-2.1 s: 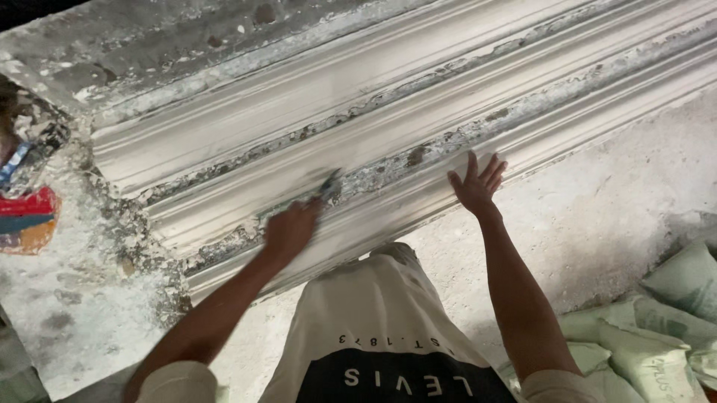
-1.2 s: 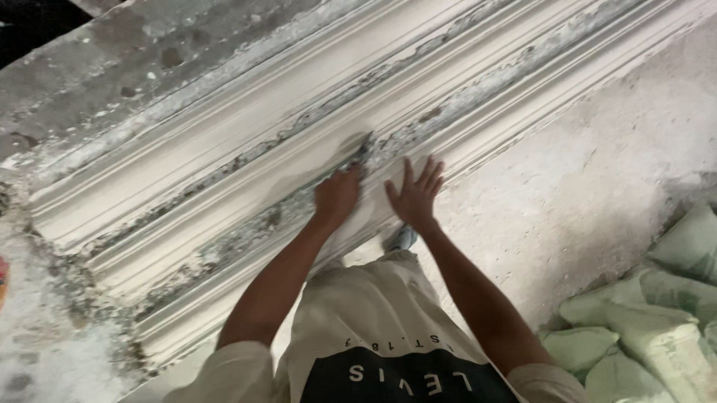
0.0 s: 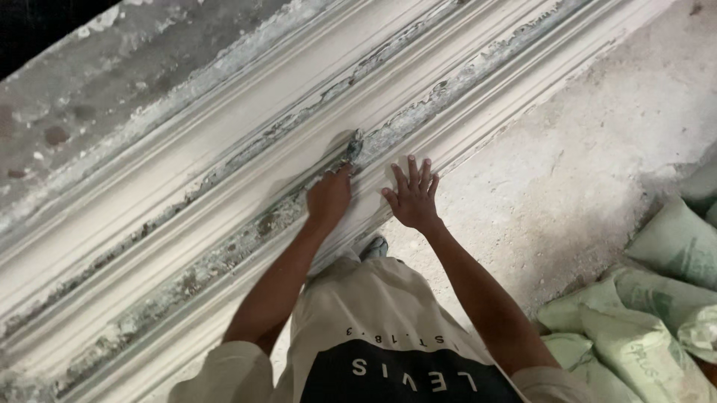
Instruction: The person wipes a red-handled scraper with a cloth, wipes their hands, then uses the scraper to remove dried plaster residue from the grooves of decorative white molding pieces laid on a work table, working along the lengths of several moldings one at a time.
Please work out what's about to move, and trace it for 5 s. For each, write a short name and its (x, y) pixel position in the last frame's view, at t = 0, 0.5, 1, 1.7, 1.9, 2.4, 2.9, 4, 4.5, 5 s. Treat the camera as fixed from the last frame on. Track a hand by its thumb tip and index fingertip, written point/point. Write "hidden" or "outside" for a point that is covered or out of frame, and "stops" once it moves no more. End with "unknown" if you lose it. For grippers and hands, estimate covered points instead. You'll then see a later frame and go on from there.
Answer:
metal scraper with dark handle: (348, 158) (365, 150) (371, 141) (381, 128) (366, 138) (374, 136) (399, 119) (478, 60) (443, 85) (468, 67)
left hand: (344, 178)/(346, 167) (363, 168)/(368, 157) (367, 161)/(372, 147) (375, 151)/(379, 142) (367, 159)/(370, 147) (373, 154)/(378, 142) (399, 135)/(403, 125) (476, 78)/(480, 67) (448, 99)/(447, 95) (474, 76)/(474, 72)
right hand: (376, 184)/(389, 152) (379, 190)/(394, 159) (406, 163)/(411, 139) (468, 85)/(467, 63) (468, 86)/(468, 65) (467, 82)/(469, 57) (470, 80)/(471, 55) (538, 59)/(541, 37) (570, 16)/outside (574, 17)/outside

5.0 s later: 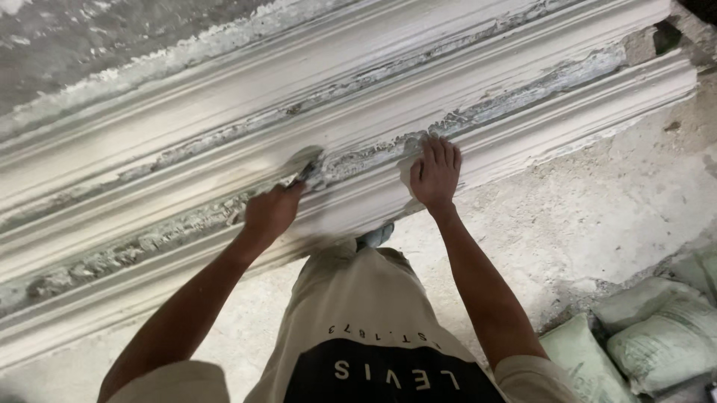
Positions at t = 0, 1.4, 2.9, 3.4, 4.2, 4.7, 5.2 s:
metal scraper with dark handle: (301, 176) (335, 165) (420, 122) (450, 105) (454, 110) (466, 107) (543, 81)
left hand: (303, 189)/(312, 181) (329, 184)/(336, 178) (424, 135)/(429, 130) (441, 126)/(446, 121) (459, 120)/(463, 116) (468, 118)/(473, 113) (545, 81)/(541, 82)
right hand: (418, 157)/(424, 135) (416, 187)/(458, 155) (484, 149)/(524, 108) (485, 146)/(526, 105) (486, 145)/(531, 101) (484, 147)/(530, 107) (501, 138)/(524, 107)

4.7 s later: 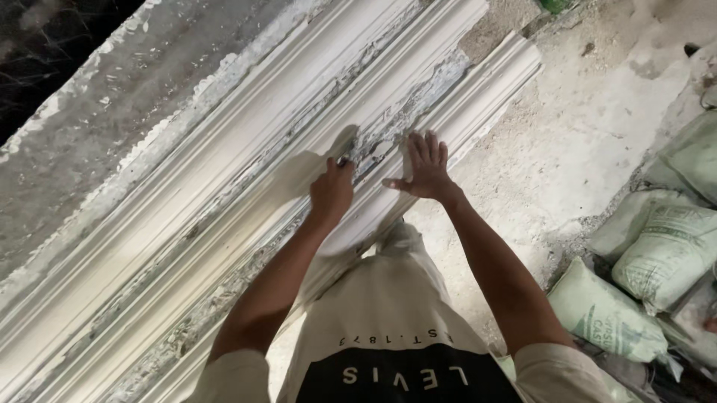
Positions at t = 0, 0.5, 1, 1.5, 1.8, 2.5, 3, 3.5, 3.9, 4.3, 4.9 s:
metal scraper with dark handle: (344, 159) (406, 104) (410, 96) (446, 64) (446, 61) (460, 49) (431, 78) (439, 79) (423, 125) (399, 180) (325, 394)
left hand: (349, 170)/(355, 160) (406, 105)/(405, 105) (415, 99)/(414, 111) (455, 58)/(449, 74) (467, 75)/(457, 65) (468, 59)/(474, 41) (431, 101)/(433, 96) (439, 90)/(442, 94) (431, 152)/(407, 130) (413, 208)/(389, 195) (349, 394)/(333, 394)
right hand: (379, 185)/(406, 130) (393, 168)/(403, 129) (463, 90)/(490, 41) (464, 94)/(489, 42) (464, 94)/(489, 42) (465, 95)/(487, 48) (465, 96)/(487, 48) (466, 96)/(490, 46) (467, 89)/(490, 41) (430, 154)/(428, 146) (330, 369)/(307, 355)

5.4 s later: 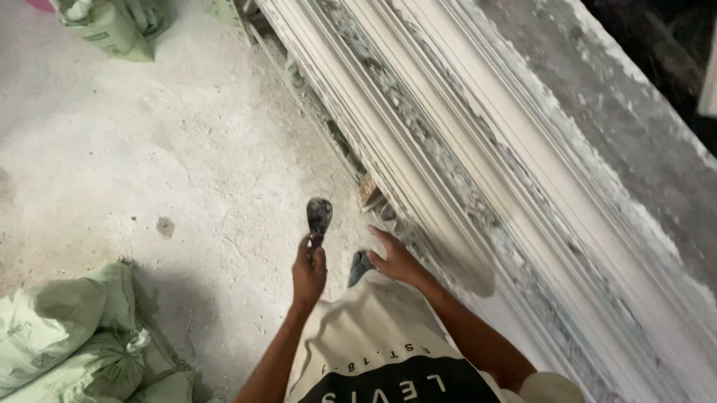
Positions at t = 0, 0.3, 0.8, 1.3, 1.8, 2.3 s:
metal scraper with dark handle: (318, 225) (289, 173) (269, 69) (318, 32) outside outside
left hand: (321, 249)/(314, 235) (299, 194)/(290, 186) (262, 78)/(265, 80) (302, 32)/(308, 33) outside outside
right hand: (366, 249)/(368, 225) (338, 192)/(348, 196) (277, 111)/(289, 91) (312, 44)/(324, 30) outside outside

